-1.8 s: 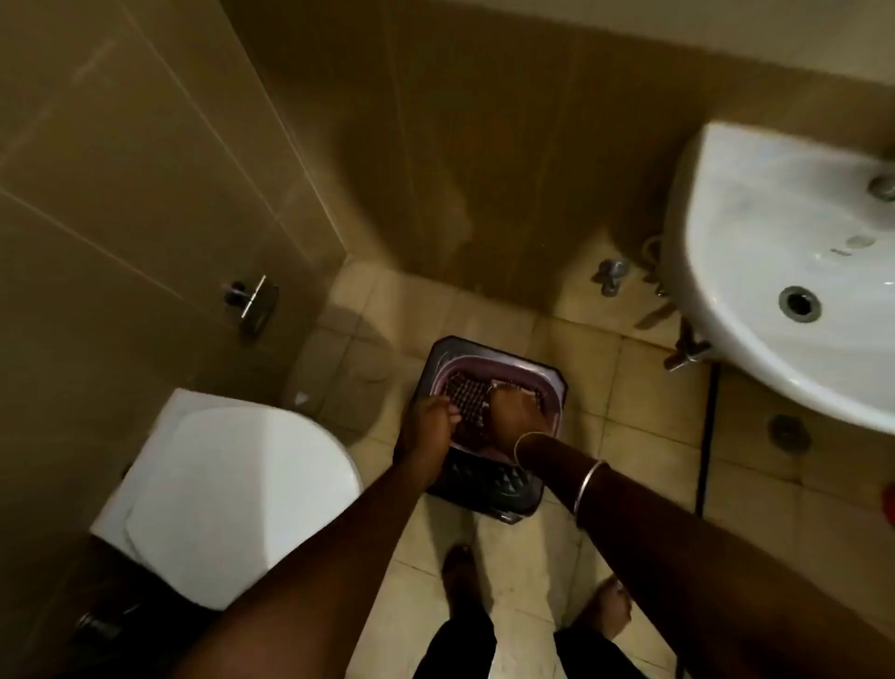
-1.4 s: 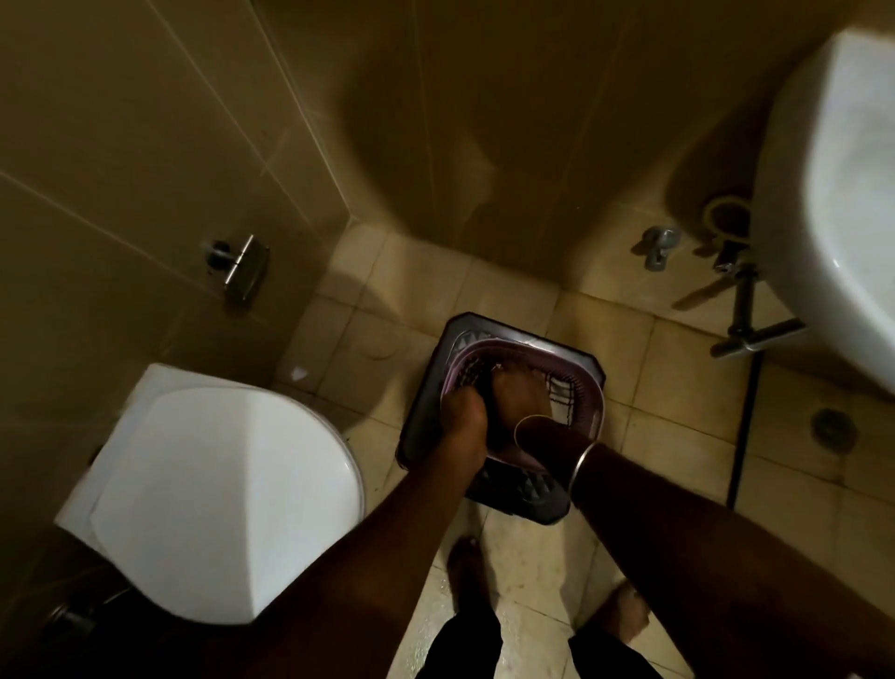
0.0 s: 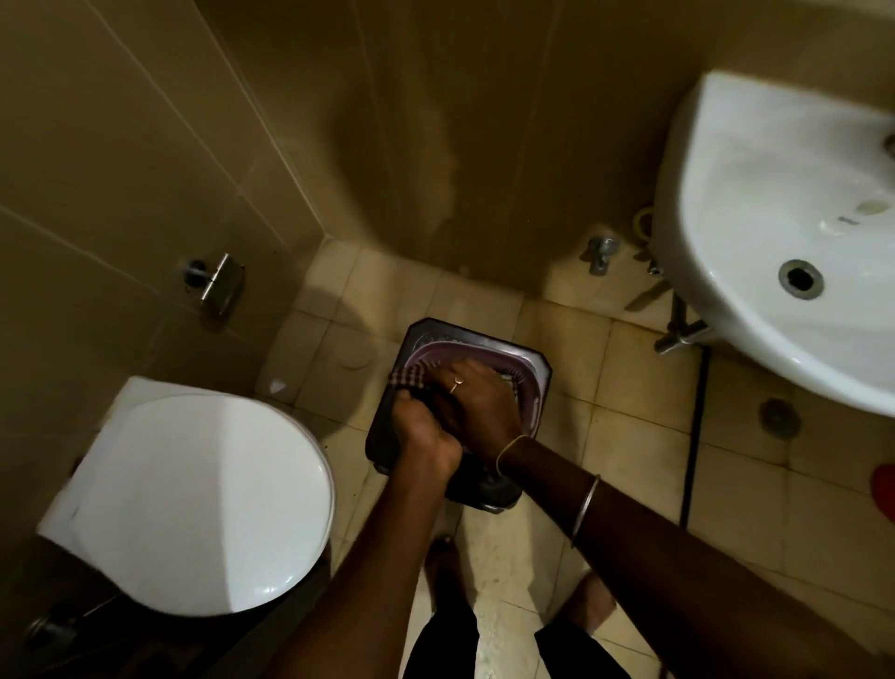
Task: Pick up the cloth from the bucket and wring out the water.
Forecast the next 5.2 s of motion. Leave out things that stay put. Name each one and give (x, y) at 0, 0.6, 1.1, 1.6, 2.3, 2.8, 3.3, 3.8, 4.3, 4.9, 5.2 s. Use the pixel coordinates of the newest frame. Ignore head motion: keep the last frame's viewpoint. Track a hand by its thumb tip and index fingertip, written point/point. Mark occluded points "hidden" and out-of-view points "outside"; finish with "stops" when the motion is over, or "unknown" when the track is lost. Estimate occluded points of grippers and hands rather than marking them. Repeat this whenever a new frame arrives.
brown checkered cloth: (427, 388) (593, 317) outside hidden hidden hidden outside outside outside outside outside
left hand: (414, 383)/(446, 367) (526, 331)/(599, 320) outside unknown
right hand: (436, 394)/(426, 378) (610, 360)/(613, 336) unknown

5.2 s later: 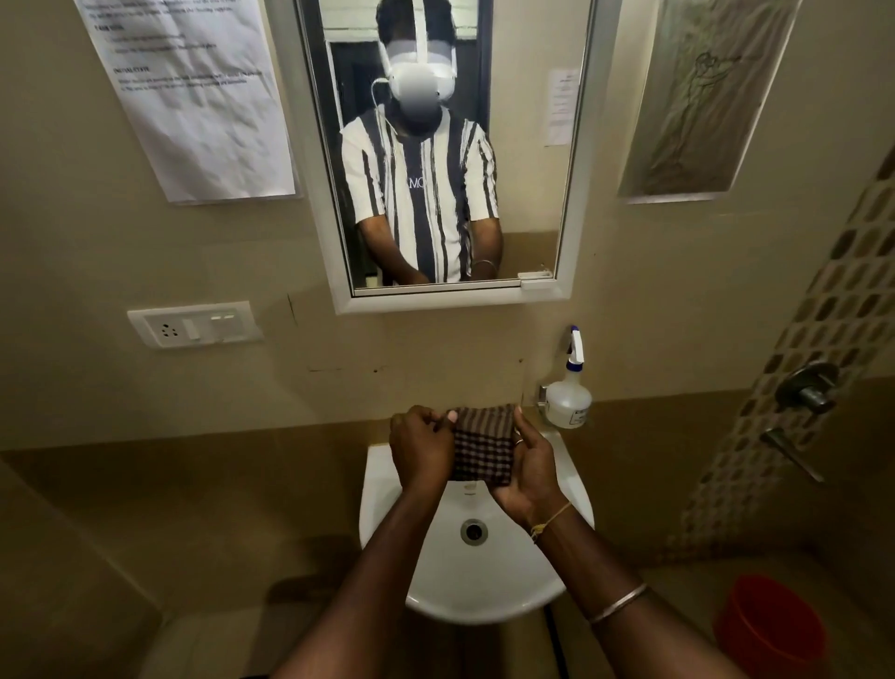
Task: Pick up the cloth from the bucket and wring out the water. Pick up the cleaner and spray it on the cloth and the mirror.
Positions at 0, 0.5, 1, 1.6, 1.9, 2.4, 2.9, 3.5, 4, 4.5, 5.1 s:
brown checkered cloth: (480, 444) (477, 448) (474, 435) (482, 414) (491, 404) (499, 403) (491, 404) (458, 410) (438, 403) (434, 392) (432, 387)
white spray bottle with blue nozzle: (568, 388) (568, 388) (568, 388) (568, 388) (568, 388) (566, 383) (565, 380) (548, 476) (485, 518) (463, 507) (487, 499)
left hand: (450, 411)/(443, 421) (447, 417)/(470, 426) (453, 414)/(478, 417) (454, 397)/(476, 395) (463, 385)/(487, 383) (472, 388)/(494, 386) (463, 386)/(486, 383) (425, 390)/(455, 388) (402, 380)/(436, 380) (398, 373)/(435, 374) (395, 367)/(429, 365)
right hand: (510, 410)/(476, 419) (491, 436)/(473, 431) (495, 408)/(476, 412) (534, 388)/(539, 390) (555, 368)/(581, 374) (546, 352)/(569, 345) (563, 353)/(569, 338) (535, 440)/(538, 417) (462, 477)/(459, 443) (438, 454)/(438, 432) (464, 446)/(472, 422)

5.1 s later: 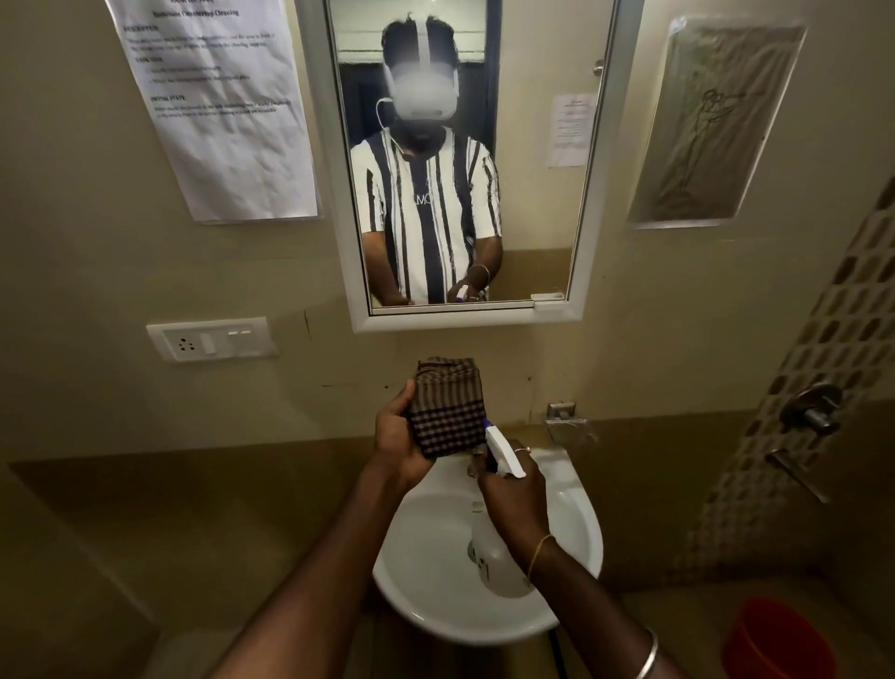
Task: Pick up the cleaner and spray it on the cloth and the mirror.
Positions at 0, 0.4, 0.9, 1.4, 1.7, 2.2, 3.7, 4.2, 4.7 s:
brown checkered cloth: (447, 406) (440, 403) (438, 402) (422, 439) (433, 448) (397, 350) (401, 237) (366, 272) (354, 304)
white spray bottle with blue nozzle: (502, 518) (480, 534) (499, 524) (474, 436) (428, 294) (414, 191) (598, 215) (488, 301) (457, 305)
left hand: (412, 386)/(445, 384) (404, 383)/(436, 381) (400, 385)/(432, 379) (400, 422)/(437, 419) (398, 429)/(431, 428) (351, 324)/(387, 319) (347, 219)/(387, 209) (314, 257)/(357, 240) (301, 284)/(343, 272)
right hand: (480, 465)/(488, 441) (459, 493)/(454, 475) (481, 483)/(479, 454) (452, 392)/(451, 374) (408, 236)/(398, 234) (399, 150)/(390, 126) (591, 160)/(597, 143) (465, 251)/(454, 228) (438, 249)/(431, 231)

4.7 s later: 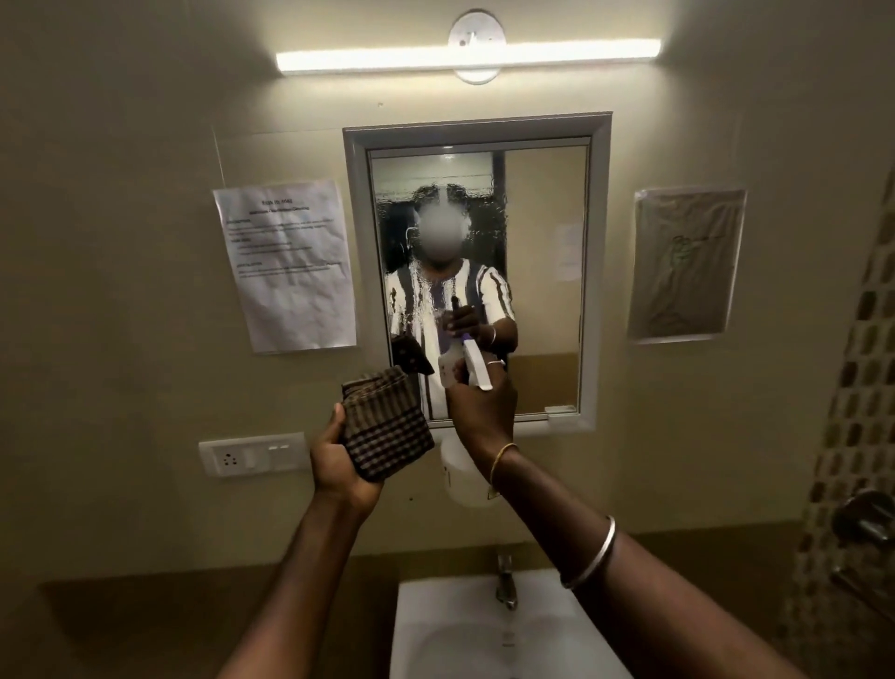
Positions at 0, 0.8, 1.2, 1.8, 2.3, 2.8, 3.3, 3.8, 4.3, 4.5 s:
brown checkered cloth: (385, 424) (425, 431) (386, 458) (412, 466) (428, 482) (397, 540) (386, 607) (422, 634) (443, 649) (439, 657)
white spray bottle with blue nozzle: (473, 430) (554, 465) (458, 503) (522, 500) (570, 523) (497, 564) (476, 663) outside outside outside
left hand: (341, 409)/(376, 396) (385, 418)/(417, 407) (345, 445)/(377, 433) (371, 453)/(401, 441) (389, 468)/(416, 458) (358, 524)/(399, 511) (350, 593)/(385, 583) (387, 619)/(416, 611) (409, 634)/(437, 626) (405, 641)/(432, 633)
right hand: (456, 378)/(450, 364) (542, 415)/(542, 410) (442, 458)/(440, 445) (516, 450)/(516, 441) (568, 469)/(569, 467) (487, 533)/(481, 515) (461, 631)/(448, 607) (494, 656)/(486, 640) (526, 643)/(524, 641) (513, 664)/(510, 653)

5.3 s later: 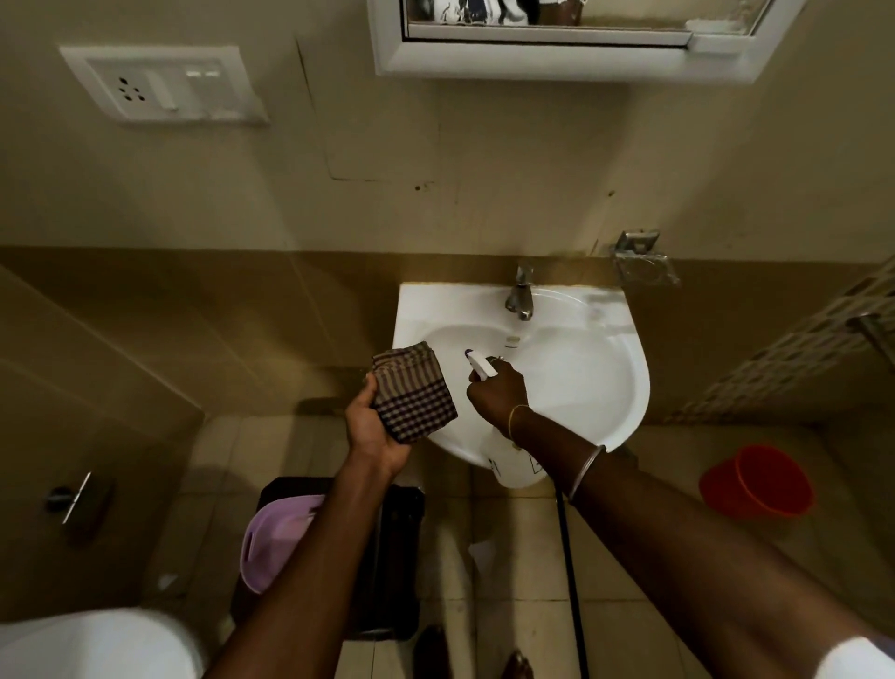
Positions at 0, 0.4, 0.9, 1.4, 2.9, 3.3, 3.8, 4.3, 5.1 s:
brown checkered cloth: (413, 392) (402, 418) (404, 438) (436, 461) (551, 455) (503, 435) (435, 414) (442, 407) (449, 405)
white spray bottle with blue nozzle: (503, 426) (508, 455) (523, 510) (588, 562) (700, 506) (666, 446) (569, 464) (592, 475) (548, 477)
left hand: (373, 379)/(403, 371) (361, 407)/(393, 397) (365, 423)/(399, 413) (398, 449)/(428, 437) (517, 429)/(542, 423) (469, 411)/(494, 405) (397, 394)/(430, 388) (408, 384)/(440, 382) (416, 381)/(447, 381)
right hand: (476, 383)/(470, 376) (479, 414)/(468, 406) (482, 455)/(478, 456) (535, 501)/(519, 484) (666, 435)/(667, 428) (636, 385)/(637, 374) (533, 401)/(535, 389) (570, 419)/(578, 415) (524, 421)/(523, 415)

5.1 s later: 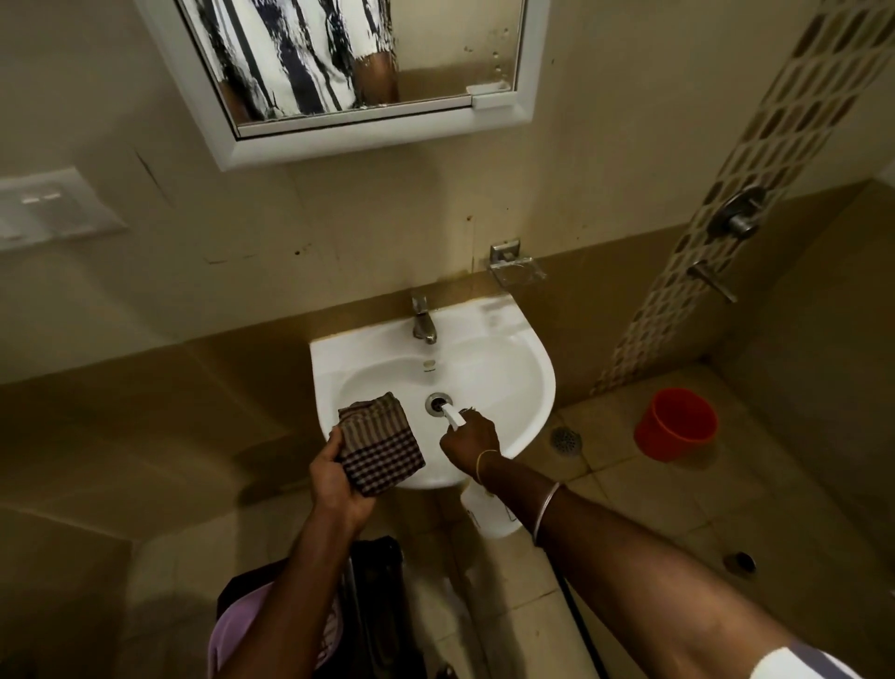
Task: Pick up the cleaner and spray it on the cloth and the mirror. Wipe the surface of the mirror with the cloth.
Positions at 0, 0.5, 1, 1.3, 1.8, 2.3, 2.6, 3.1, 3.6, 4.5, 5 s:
brown checkered cloth: (379, 444) (386, 412) (423, 344) (420, 334) (425, 330) (432, 328) (432, 321) (418, 289) (364, 229) outside outside
white spray bottle with blue nozzle: (478, 477) (474, 415) (516, 289) (535, 227) (532, 214) (533, 214) (536, 216) (539, 210) (539, 210) (539, 210) hidden
left hand: (341, 432)/(371, 423) (349, 396)/(380, 389) (390, 330)/(413, 324) (389, 321)/(410, 317) (396, 317)/(414, 312) (401, 314)/(423, 308) (400, 307)/(421, 304) (373, 270)/(408, 270) (333, 169)/(354, 192) outside outside
right hand: (451, 435)/(449, 431) (457, 387)/(452, 377) (499, 278)/(498, 262) (524, 227)/(521, 208) (518, 215)/(515, 197) (505, 212)/(526, 190) (510, 236)/(550, 213) (448, 237)/(409, 258) (360, 226)/(336, 214) outside outside

